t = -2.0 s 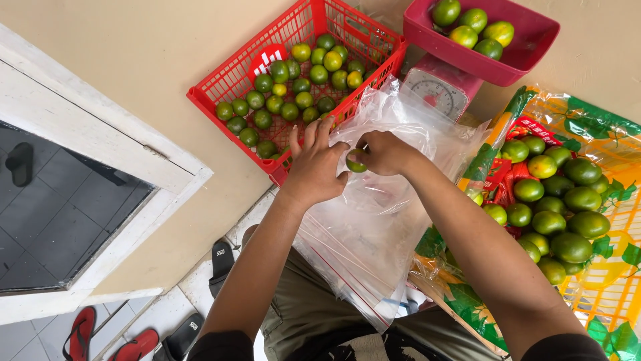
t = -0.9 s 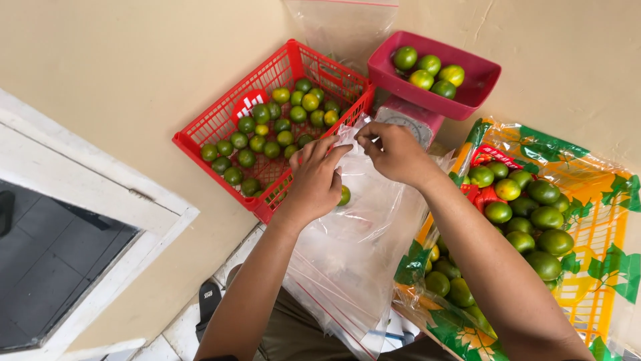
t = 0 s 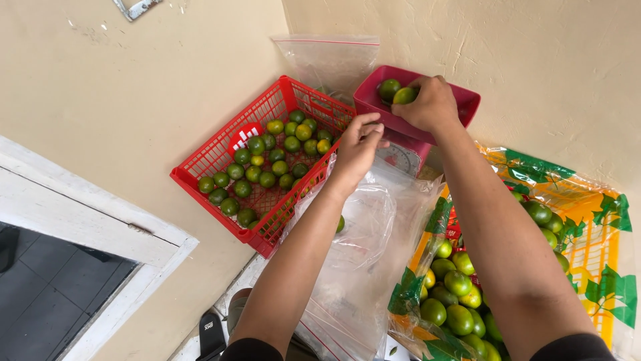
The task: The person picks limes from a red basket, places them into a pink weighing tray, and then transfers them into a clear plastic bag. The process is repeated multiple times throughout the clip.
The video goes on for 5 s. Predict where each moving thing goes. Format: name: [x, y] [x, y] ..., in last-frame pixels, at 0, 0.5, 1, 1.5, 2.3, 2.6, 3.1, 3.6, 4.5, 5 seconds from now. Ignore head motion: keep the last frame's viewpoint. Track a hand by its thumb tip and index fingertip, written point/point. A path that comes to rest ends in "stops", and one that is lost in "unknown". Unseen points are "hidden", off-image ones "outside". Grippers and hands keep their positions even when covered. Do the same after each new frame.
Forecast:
yellow-green lime: [405, 96] [362, 130] [335, 140] [335, 148] [330, 224] [327, 226] [325, 233] stops
dark green lime: [422, 113] [422, 113] [422, 113] [422, 113] [422, 113] [422, 113] [422, 113] [422, 113] [426, 119] [392, 116]
left hand: [380, 129]/[380, 115] [350, 136]/[355, 115] [324, 137]/[329, 120] [326, 144]/[328, 128] [310, 225]/[313, 201] [309, 224]/[314, 196] [311, 221]/[321, 193] [320, 195]/[334, 179] [410, 140]/[416, 127] [378, 121]/[382, 108]
right hand: [394, 111]/[412, 91] [354, 128]/[361, 117] [351, 126]/[340, 124] [330, 149]/[332, 133] [329, 230]/[325, 216] [326, 223]/[321, 220] [328, 224]/[321, 212] [334, 195]/[335, 191] [432, 123]/[435, 121] [383, 111]/[390, 102]

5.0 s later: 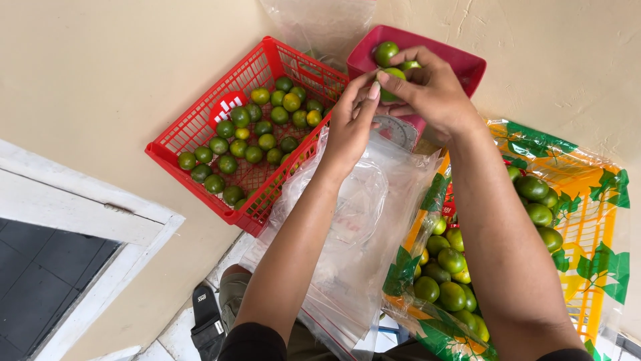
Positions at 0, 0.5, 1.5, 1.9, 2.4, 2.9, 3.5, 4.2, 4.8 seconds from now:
dark green lime: [392, 83] [322, 127] [311, 142] [322, 169] [305, 196] [317, 199] [321, 195] stops
left hand: [375, 89]/[380, 74] [306, 125]/[315, 108] [302, 140]/[306, 118] [300, 172]/[298, 160] [288, 218]/[288, 184] [286, 217]/[288, 181] [295, 205]/[300, 173] [399, 111]/[403, 82] [401, 88]/[400, 64]
right hand: [381, 77]/[389, 66] [340, 93]/[328, 112] [308, 142]/[307, 117] [315, 172]/[318, 154] [308, 198]/[305, 186] [318, 200]/[307, 200] [310, 181]/[302, 179] [434, 78]/[432, 61] [419, 74]/[426, 40]

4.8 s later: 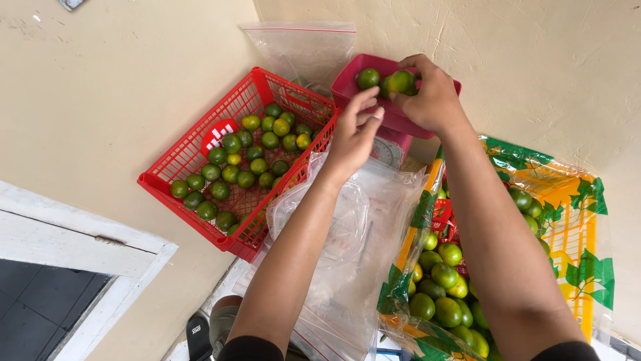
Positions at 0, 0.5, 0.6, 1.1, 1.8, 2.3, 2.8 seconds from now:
yellow-green lime: [402, 82] [328, 130] [321, 138] [298, 170] [306, 210] [305, 214] [307, 220]
left hand: [380, 110]/[378, 89] [315, 126]/[324, 108] [310, 131]/[320, 111] [296, 172]/[293, 158] [280, 233]/[278, 202] [282, 231]/[280, 197] [293, 212]/[296, 185]
right hand: [396, 97]/[400, 67] [337, 121]/[338, 111] [322, 130]/[323, 111] [298, 166]/[302, 153] [301, 209]/[297, 201] [311, 212]/[299, 202] [317, 163]/[307, 159]

